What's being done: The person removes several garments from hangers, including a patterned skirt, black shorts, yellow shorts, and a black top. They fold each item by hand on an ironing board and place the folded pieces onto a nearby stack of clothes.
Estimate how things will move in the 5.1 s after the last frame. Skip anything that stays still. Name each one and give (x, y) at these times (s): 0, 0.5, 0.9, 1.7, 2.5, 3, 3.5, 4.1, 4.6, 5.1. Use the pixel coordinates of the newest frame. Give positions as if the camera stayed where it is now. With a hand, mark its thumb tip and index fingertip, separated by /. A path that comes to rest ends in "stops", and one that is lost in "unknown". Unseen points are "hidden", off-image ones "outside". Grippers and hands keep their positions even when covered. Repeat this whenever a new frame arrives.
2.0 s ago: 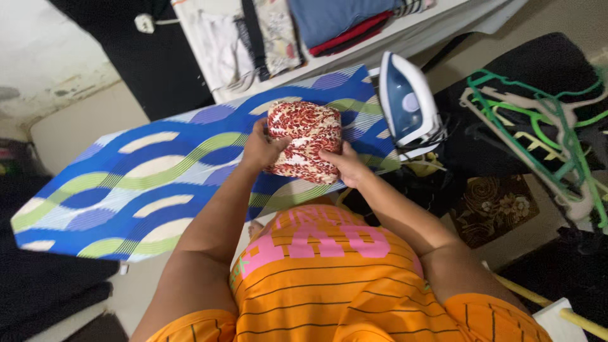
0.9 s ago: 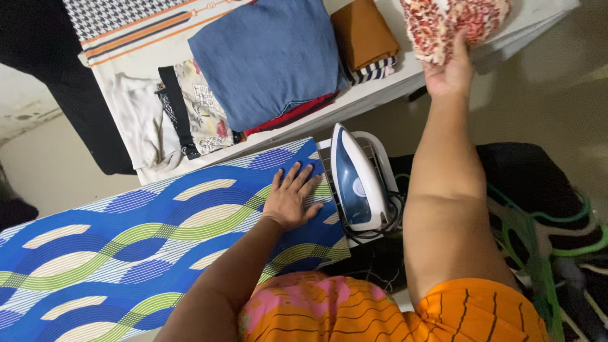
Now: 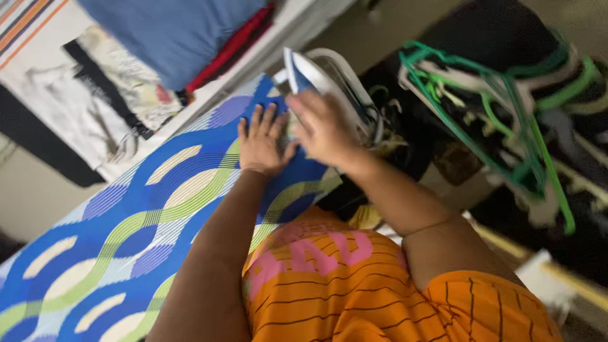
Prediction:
black shorts with grey waistband: hidden (388, 218) (388, 218) (378, 223) outside outside outside outside outside outside
white plastic hanger: hidden (393, 150) (393, 150) (395, 170) (437, 246) (423, 310) (462, 191) (606, 95) (606, 82) (483, 17)
left hand: (295, 144)/(283, 111) (311, 161)/(302, 136) (323, 203)/(329, 174) (322, 204)/(330, 176) (345, 227)/(360, 206) outside (331, 269)/(315, 257) (362, 220)/(358, 220) (374, 205)/(369, 204) (400, 202)/(395, 201)
right hand: (299, 124)/(296, 98) (315, 190)/(318, 176) (359, 179)/(362, 174) (371, 192)/(375, 192) (450, 308)/(441, 286) outside (526, 262)/(510, 251) (549, 188)/(545, 185) (528, 139)/(527, 134) (579, 101)/(581, 80)

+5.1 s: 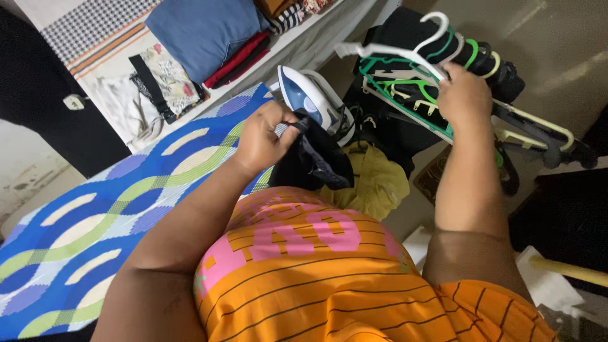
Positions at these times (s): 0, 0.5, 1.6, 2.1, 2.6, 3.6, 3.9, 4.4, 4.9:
black shorts with grey waistband: (312, 157) (309, 152) (196, 175) (157, 197) (179, 195) (183, 197) (180, 195) (178, 203) (161, 208)
white plastic hanger: (410, 54) (246, 85) stops
left hand: (298, 128)/(291, 123) (289, 128)/(280, 122) (129, 246)/(111, 246) (130, 282)/(114, 269) (129, 299)/(129, 277) (115, 229)/(125, 225) (122, 230)/(129, 227) (110, 232)/(110, 233) (153, 232)/(131, 210)
right hand: (444, 83)/(444, 70) (387, 99)/(389, 79) (245, 62)/(239, 49) (182, 235)/(168, 211) (260, 236)/(268, 204) (252, 157)/(252, 156) (236, 165)/(245, 162) (236, 171)/(247, 166) (179, 214)/(171, 205)

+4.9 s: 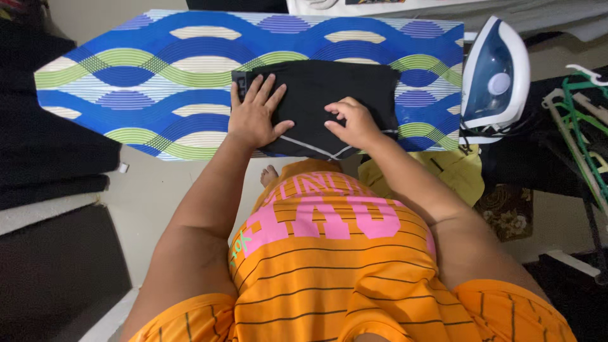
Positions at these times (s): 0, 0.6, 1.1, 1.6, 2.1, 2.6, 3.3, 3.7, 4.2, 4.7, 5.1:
black shorts with grey waistband: (315, 105) (325, 105) (320, 103) (326, 102) (323, 101) (314, 69) (313, 82) (311, 82) (309, 88) (301, 102) (284, 103)
left hand: (291, 122)/(283, 84) (300, 126)/(289, 81) (301, 125)/(288, 80) (301, 125)/(290, 80) (262, 92)/(242, 73) (220, 101)/(216, 85) (247, 73)/(236, 73) (227, 93)/(228, 72) (227, 107)/(238, 89) (218, 80)/(212, 72) (316, 104)/(305, 81)
right hand: (327, 123)/(326, 109) (377, 142)/(377, 140) (330, 114)/(333, 105) (356, 171)/(352, 162) (374, 89)/(394, 72) (403, 95)/(406, 76) (370, 90)/(384, 76) (367, 91)/(391, 65) (376, 113)/(369, 97) (377, 94)/(384, 81) (358, 116)/(383, 82)

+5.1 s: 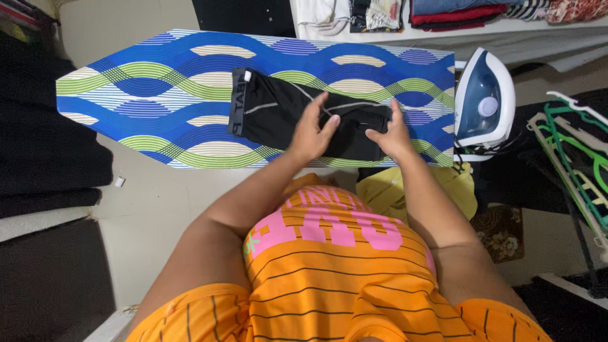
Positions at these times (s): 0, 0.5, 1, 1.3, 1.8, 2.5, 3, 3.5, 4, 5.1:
black shorts with grey waistband: (299, 116) (320, 112) (303, 115) (307, 101) (287, 105) (293, 115) (298, 111) (317, 116) (382, 64) outside
left hand: (333, 117)/(323, 95) (310, 109)/(311, 100) (258, 88)/(263, 93) (294, 100)/(272, 92) (261, 97)/(249, 96) (278, 104)/(282, 80) (300, 128)/(285, 83) (323, 134)/(315, 90) (327, 114)/(318, 85) (323, 103)/(316, 82)
right hand: (368, 130)/(392, 100) (350, 110)/(348, 84) (289, 83)/(280, 70) (320, 93)/(327, 65) (298, 131)/(305, 88) (292, 131)/(294, 95) (308, 130)/(319, 88) (328, 128)/(332, 120) (396, 42)/(396, 26) outside

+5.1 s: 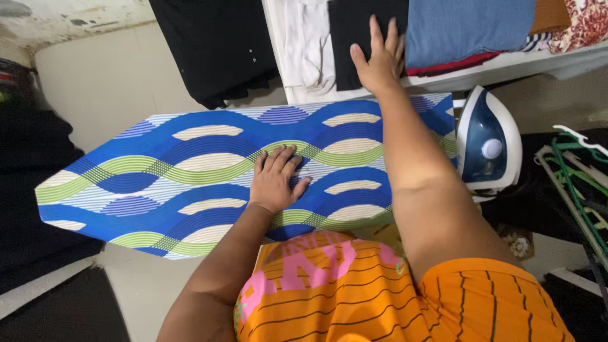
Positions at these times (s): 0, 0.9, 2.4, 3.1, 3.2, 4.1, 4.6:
black shorts with grey waistband: (361, 40) (386, 51) stops
yellow drawstring shorts: (385, 235) (385, 235) (454, 247) outside outside (578, 340) outside
left hand: (307, 180)/(299, 158) (317, 174)/(310, 151) (426, 224)/(439, 207) (473, 279)/(521, 264) (471, 306)/(527, 304) (509, 259)/(511, 246) (560, 266)/(557, 252)
right hand: (354, 49)/(370, 20) (362, 163)/(377, 136) (451, 214)/(438, 211) outside outside outside outside

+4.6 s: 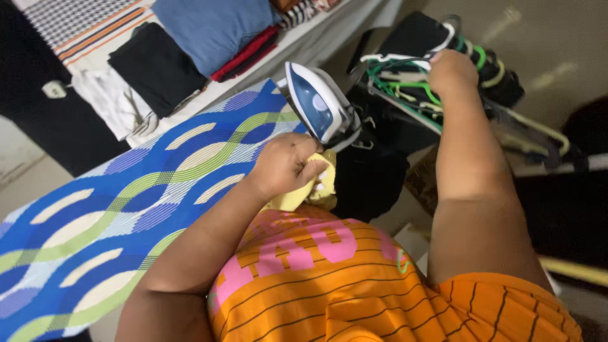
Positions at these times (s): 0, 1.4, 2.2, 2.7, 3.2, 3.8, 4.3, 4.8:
yellow drawstring shorts: (309, 185) (139, 270) (106, 262) (129, 245) (133, 244) (116, 264) (105, 271) (128, 267)
black plastic hanger: (432, 52) hidden (316, 112) stops
left hand: (324, 165)/(312, 155) (53, 302)/(44, 290) (2, 227)/outside (83, 275)/(59, 277) (83, 259)/(94, 252) (80, 274)/(76, 274) (63, 284)/(60, 292) (53, 260)/(35, 263)
right hand: (436, 67)/(437, 63) (287, 113)/(285, 99) (187, 126)/(181, 96) (232, 188)/(240, 163) (223, 179)/(232, 176) (201, 207)/(210, 204) (207, 233)/(227, 223) (190, 186)/(195, 157)

